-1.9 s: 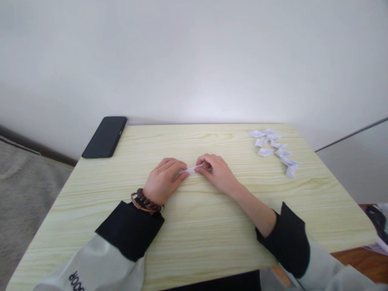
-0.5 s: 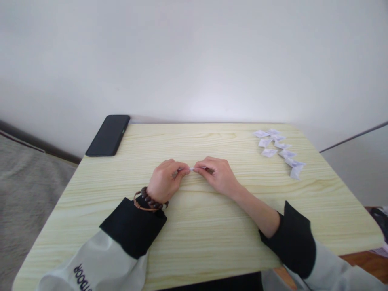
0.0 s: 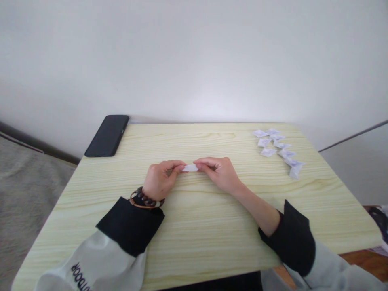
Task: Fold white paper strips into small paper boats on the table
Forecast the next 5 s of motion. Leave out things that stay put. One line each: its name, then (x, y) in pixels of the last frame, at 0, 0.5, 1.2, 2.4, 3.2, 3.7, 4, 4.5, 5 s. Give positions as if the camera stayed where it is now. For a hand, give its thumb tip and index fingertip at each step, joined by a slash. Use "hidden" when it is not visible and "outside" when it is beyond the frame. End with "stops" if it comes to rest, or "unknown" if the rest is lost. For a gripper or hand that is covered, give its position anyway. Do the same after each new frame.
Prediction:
left hand: (183, 165)/(185, 165) (186, 169)/(189, 167) (185, 169)/(187, 171) (189, 174)/(190, 174) (190, 174)/(190, 174) (186, 172)/(186, 166) (182, 169)/(184, 169) (184, 171)/(187, 171) (186, 175)/(190, 170)
right hand: (199, 165)/(192, 165) (199, 166)/(195, 167) (199, 171)/(192, 171) (193, 173)/(192, 172) (193, 175)/(192, 173) (196, 173)/(196, 169) (197, 172)/(196, 170) (197, 172)/(193, 170) (196, 175)/(192, 170)

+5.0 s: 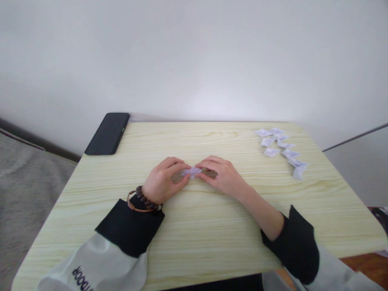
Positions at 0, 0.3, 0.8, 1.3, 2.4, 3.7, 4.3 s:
left hand: (188, 174)/(192, 170) (191, 174)/(193, 170) (192, 173)/(194, 171) (192, 174)/(193, 172) (184, 170)/(184, 168) (187, 172)/(187, 171) (185, 172)/(185, 172)

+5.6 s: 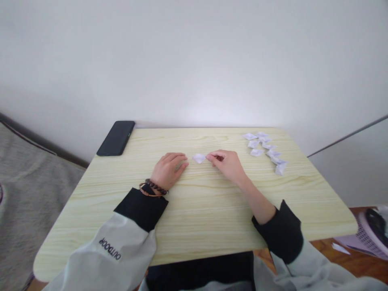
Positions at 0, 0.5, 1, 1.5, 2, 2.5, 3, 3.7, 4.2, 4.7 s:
small white paper boat: (199, 158) (253, 160) (257, 159) stops
black smartphone: (116, 138) (116, 138) (116, 138) (116, 138) (116, 138) (142, 147) (188, 156) stops
left hand: (187, 163)/(188, 159) (218, 172)/(219, 167) (217, 172)/(219, 169) (179, 167)/(178, 158) (130, 137)/(100, 126) (152, 152)/(132, 137) (190, 161)/(186, 148) (180, 161)/(183, 143) (177, 158)/(183, 143) (178, 156)/(181, 145)
right hand: (208, 157)/(206, 159) (262, 155)/(261, 156) (266, 156)/(266, 154) (193, 159)/(191, 156) (183, 157)/(180, 155) (184, 156)/(181, 151) (202, 144)/(184, 147) (199, 146)/(186, 151) (197, 148)/(185, 151) (201, 149)/(188, 149)

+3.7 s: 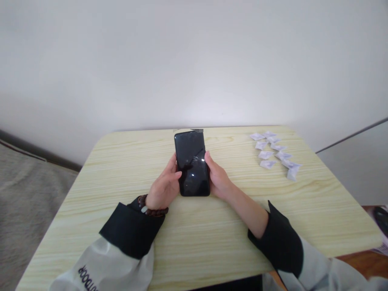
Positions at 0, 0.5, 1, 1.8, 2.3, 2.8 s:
left hand: (183, 172)/(185, 149) (179, 168)/(185, 149) (180, 165)/(182, 150) (178, 165)/(178, 153) stops
right hand: (203, 151)/(189, 157) (201, 153)/(187, 158) (205, 154)/(191, 155) (199, 175)/(192, 157) (201, 186)/(192, 161) (199, 187)/(192, 160)

